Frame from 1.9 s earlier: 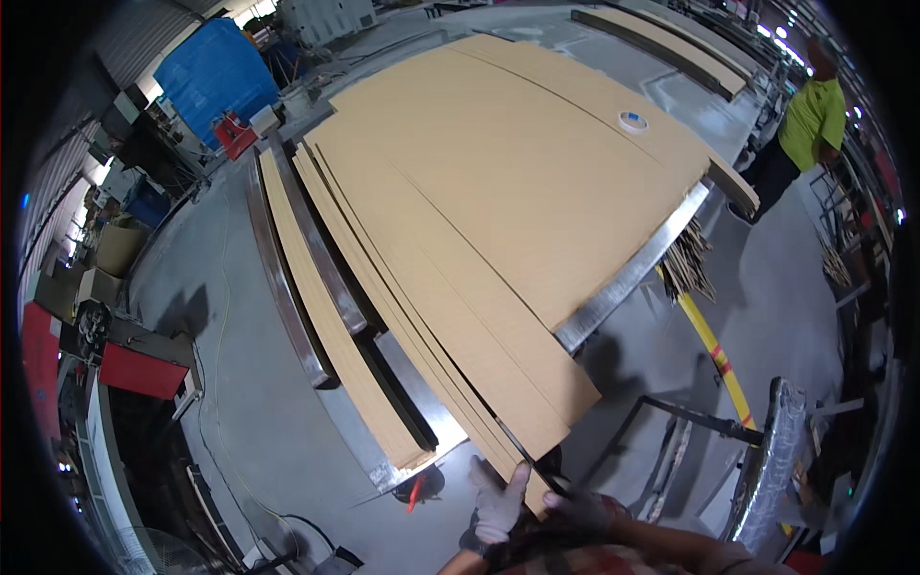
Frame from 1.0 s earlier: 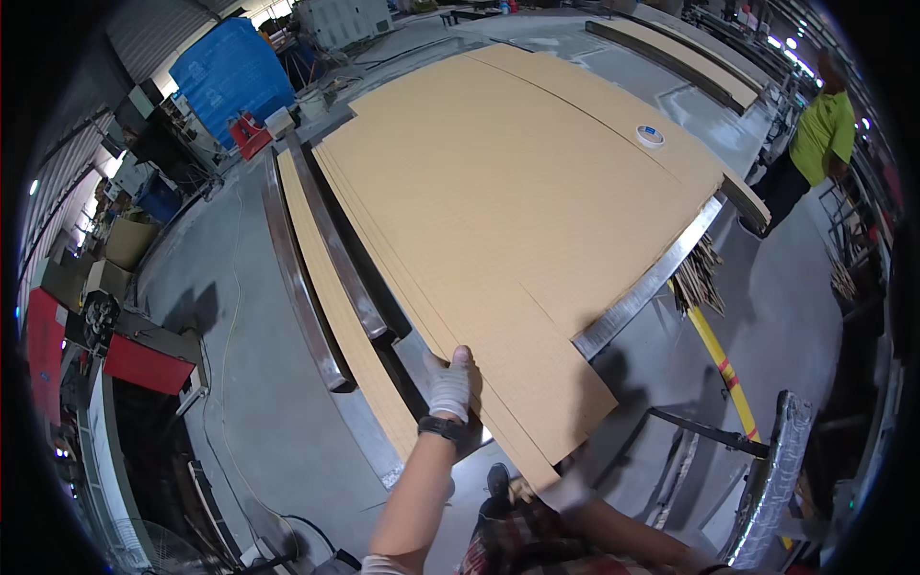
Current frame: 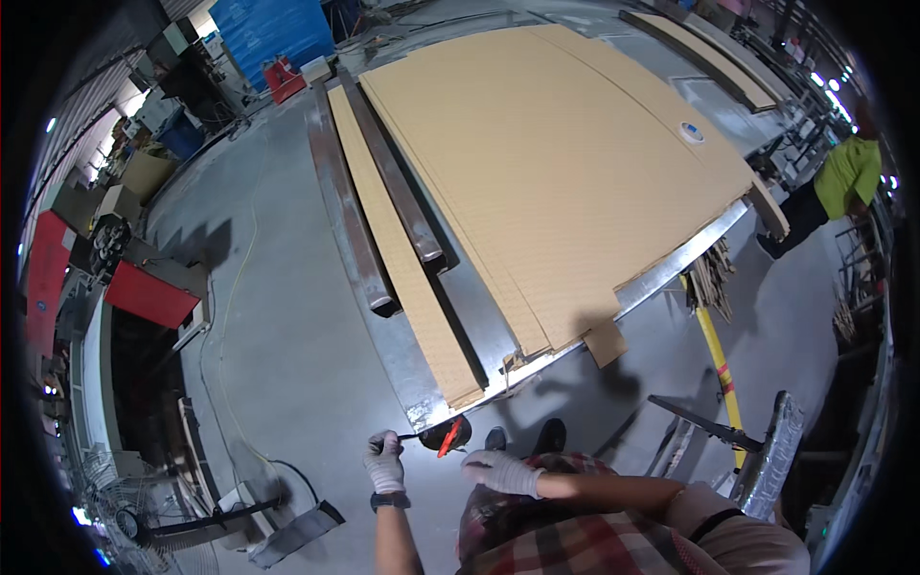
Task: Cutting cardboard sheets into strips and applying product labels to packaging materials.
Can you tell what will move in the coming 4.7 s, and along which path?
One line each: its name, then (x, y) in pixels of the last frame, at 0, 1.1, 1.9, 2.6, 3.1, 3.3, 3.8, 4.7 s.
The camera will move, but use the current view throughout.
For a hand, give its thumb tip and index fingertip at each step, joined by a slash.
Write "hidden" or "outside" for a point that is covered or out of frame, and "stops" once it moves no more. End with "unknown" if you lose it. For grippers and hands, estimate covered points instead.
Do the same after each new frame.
long knife with dark handle: (400, 438) hidden hidden (522, 366) (535, 390) (537, 396) (540, 402) (585, 247)
long bundle of cardboard strips: (394, 252) (394, 252) (394, 252) (394, 252) (394, 252) (394, 252) (394, 252) (383, 215)
left hand: (392, 433)/(391, 435) (568, 305)/(556, 258) (562, 300)/(551, 253) (562, 304)/(549, 259) (565, 312)/(552, 264) (563, 314)/(549, 267) (561, 312)/(546, 263) (411, 298)/(376, 269)
right hand: (465, 475)/(465, 469) (541, 388)/(553, 395) (531, 394)/(543, 387) (523, 372)/(538, 380) (536, 408)/(544, 406) (533, 398)/(545, 402) (550, 425)/(560, 422) (454, 374)/(474, 335)

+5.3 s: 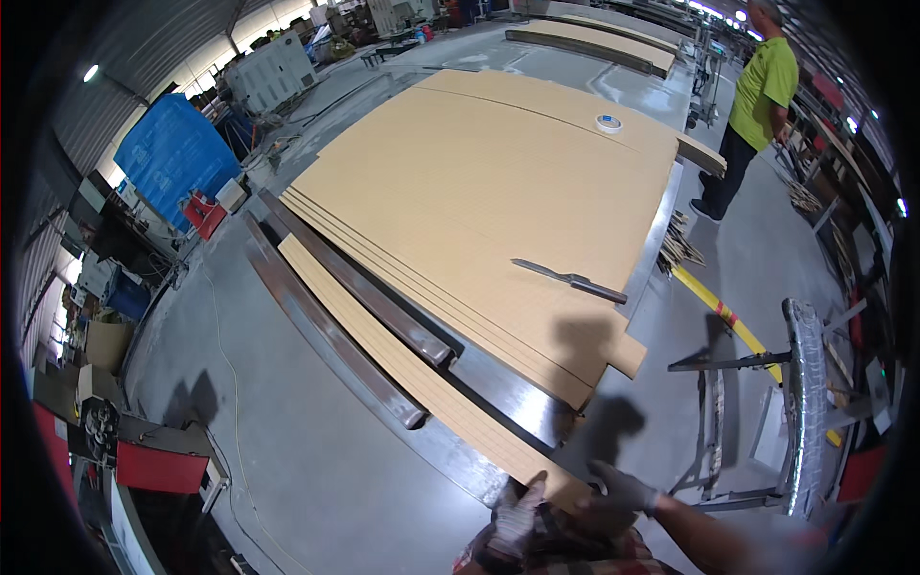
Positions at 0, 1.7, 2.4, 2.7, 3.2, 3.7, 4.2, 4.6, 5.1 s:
long knife with dark handle: (571, 280) (571, 280) (571, 280) (575, 278) (546, 395) (550, 403) (569, 422) (573, 419) hidden
long bundle of cardboard strips: (407, 368) (456, 343) (432, 309) (435, 315) (420, 313) (411, 324) (422, 325) (430, 318) (433, 326)
left hand: (540, 479)/(530, 465) (422, 379)/(361, 360) (519, 391)/(485, 386) (501, 385)/(491, 379) (507, 386)/(494, 375) (507, 385)/(481, 377) (552, 336)/(512, 310) (551, 334)/(510, 307) (543, 336)/(498, 311)
right hand: (576, 511)/(580, 465) (609, 466)/(600, 450) (602, 427)/(600, 407) (595, 294)/(595, 277) (565, 422)/(566, 413) (566, 424)/(562, 415) (575, 439)/(575, 434) (571, 440)/(577, 432) (568, 445)/(570, 433)

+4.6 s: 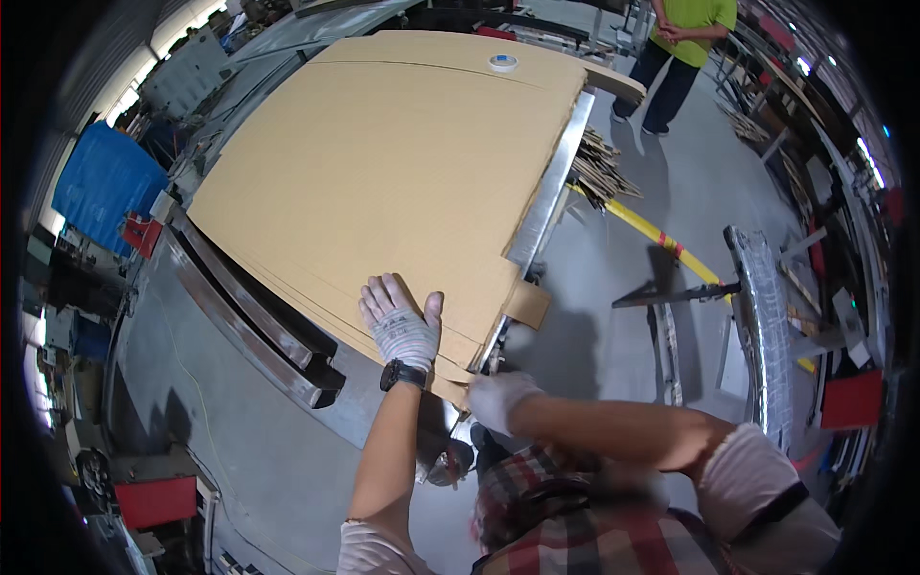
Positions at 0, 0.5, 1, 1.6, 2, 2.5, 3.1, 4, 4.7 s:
long knife with dark handle: (467, 384) hidden hidden hidden hidden hidden hidden (470, 182) (470, 182)
long bundle of cardboard strips: (302, 305) (307, 311) (307, 314) (307, 319) (323, 318) (324, 319) (328, 323) (338, 346) (372, 349)
right hand: (475, 404)/(484, 394) (478, 409)/(480, 395) (489, 415)/(491, 396) (480, 408)/(485, 399) (491, 416)/(490, 406) (492, 412)/(495, 408) (561, 438)/(566, 425) (489, 403)/(482, 397) (510, 458)/(490, 409)

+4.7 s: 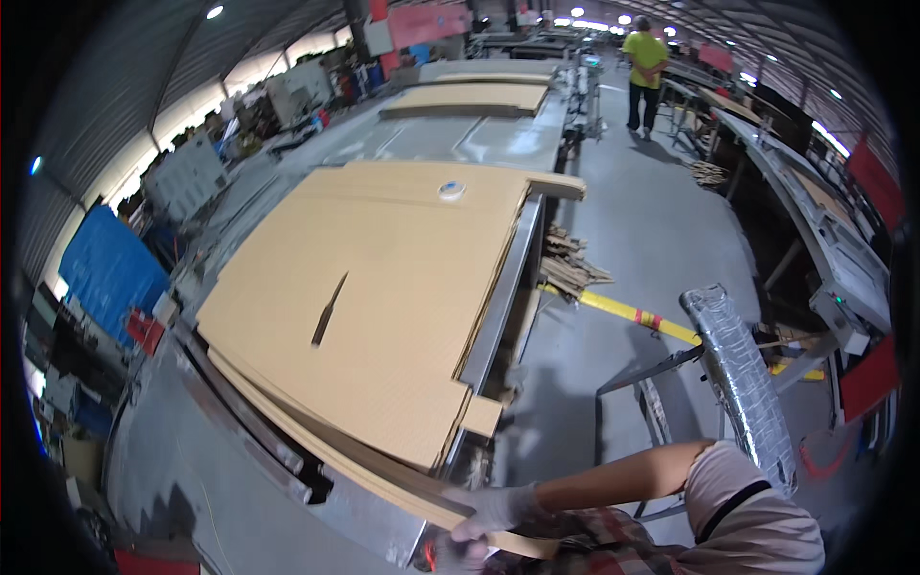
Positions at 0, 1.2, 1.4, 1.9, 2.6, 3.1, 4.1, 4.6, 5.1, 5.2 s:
long bundle of cardboard strips: (345, 460) (585, 143) (572, 141) (546, 181) (527, 168) (544, 159) stops
bundle of extra-long cardboard strips: (522, 196) (522, 196) (522, 196) (522, 196) (522, 196) (530, 199) (547, 189) (544, 163) (622, 122) (607, 109)
narrow bundle of cardboard strips: hidden hidden hidden hidden hidden hidden hidden hidden (558, 181) (527, 153)
left hand: (453, 537)/(452, 524) (605, 206)/(599, 205) (597, 187)/(584, 171) (581, 211)/(567, 216) (565, 204)/(554, 214) (557, 206)/(543, 212) (542, 215)/(528, 208) (526, 237)/(511, 239) (559, 196)/(547, 194) (592, 179)/(580, 184)
right hand: (460, 541)/(448, 504) (636, 192)/(625, 187) (614, 197)/(602, 205) (645, 230)/(635, 235) (589, 217)/(587, 223) (617, 229)/(608, 238) (600, 218)/(593, 228) (625, 215)/(610, 218) (650, 208)/(644, 205) (638, 187)/(631, 179)

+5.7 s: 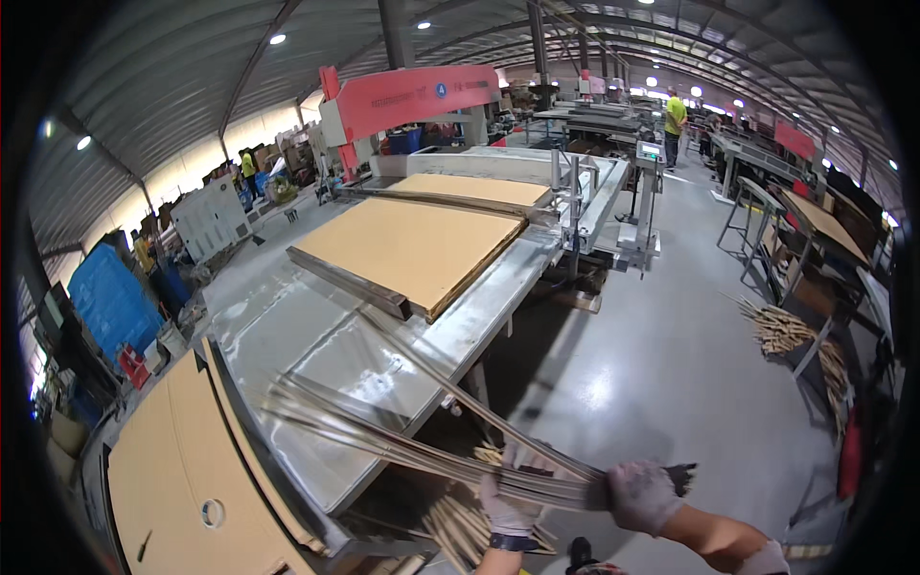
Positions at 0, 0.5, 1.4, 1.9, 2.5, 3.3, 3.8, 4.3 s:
long bundle of cardboard strips: (252, 453) (252, 453) (252, 453) (252, 453) (196, 466) hidden hidden hidden
bundle of extra-long cardboard strips: (453, 457) (478, 312) (366, 287) (154, 313) stops
narrow bundle of cardboard strips: (237, 467) (237, 467) (237, 467) (233, 499) (217, 474) hidden hidden hidden
dark rectangular metal bar: hidden hidden hidden (102, 522) (102, 522) hidden hidden (145, 554)
left hand: (480, 473)/(517, 446) (483, 314)/(498, 303) (451, 522)/(441, 516) outside outside unknown
right hand: (617, 496)/(616, 483) (611, 413)/(619, 376) (426, 337)/(435, 309) (270, 488)/(280, 465) (280, 534)/(270, 509) unknown

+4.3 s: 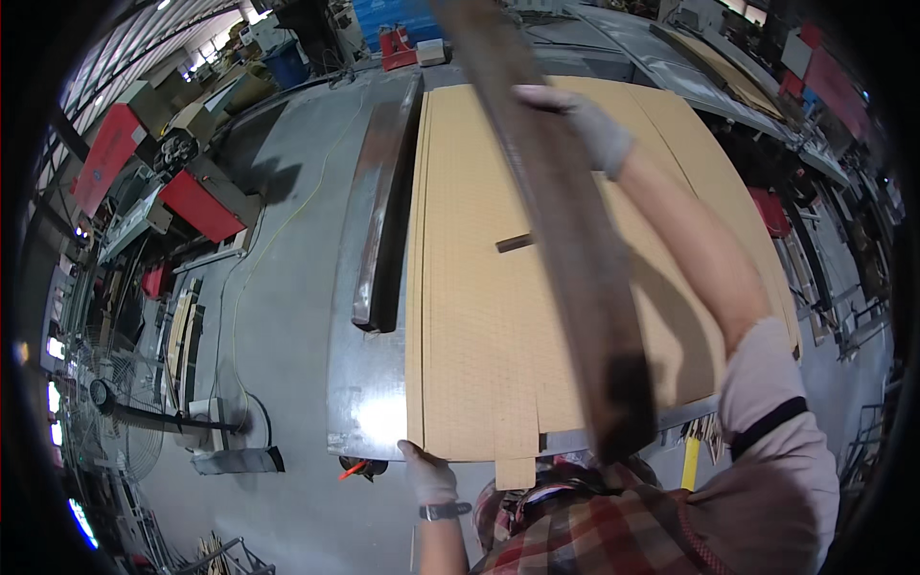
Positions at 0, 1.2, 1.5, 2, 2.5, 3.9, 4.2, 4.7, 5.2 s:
long knife with dark handle: (517, 243) (517, 243) (517, 243) (517, 243) (517, 243) (424, 205) (400, 135) (409, 197) hidden
dark rectangular metal bar: (563, 216) (766, 220) (759, 209) (731, 165) (690, 92) (633, 57) (633, 57) hidden hidden
dark rectangular metal bar: (382, 201) (382, 201) (365, 191) (356, 177) (392, 138) (458, 109) stops
left hand: (413, 445)/(415, 437) (375, 279)/(338, 268) (364, 274)/(336, 275) (338, 319)/(309, 329) (386, 214)/(369, 232) (302, 379)/(301, 383) (267, 316)/(271, 330) (263, 163)/(266, 171) (341, 121)/(340, 126)
right hand: (530, 93)/(509, 111) (780, 285)/(792, 275) (783, 276)/(794, 278) (763, 231)/(771, 237) (697, 145)/(703, 137) (417, 237)/(424, 235) (385, 154)/(392, 147) (393, 199)/(397, 200) (396, 73)/(404, 74)

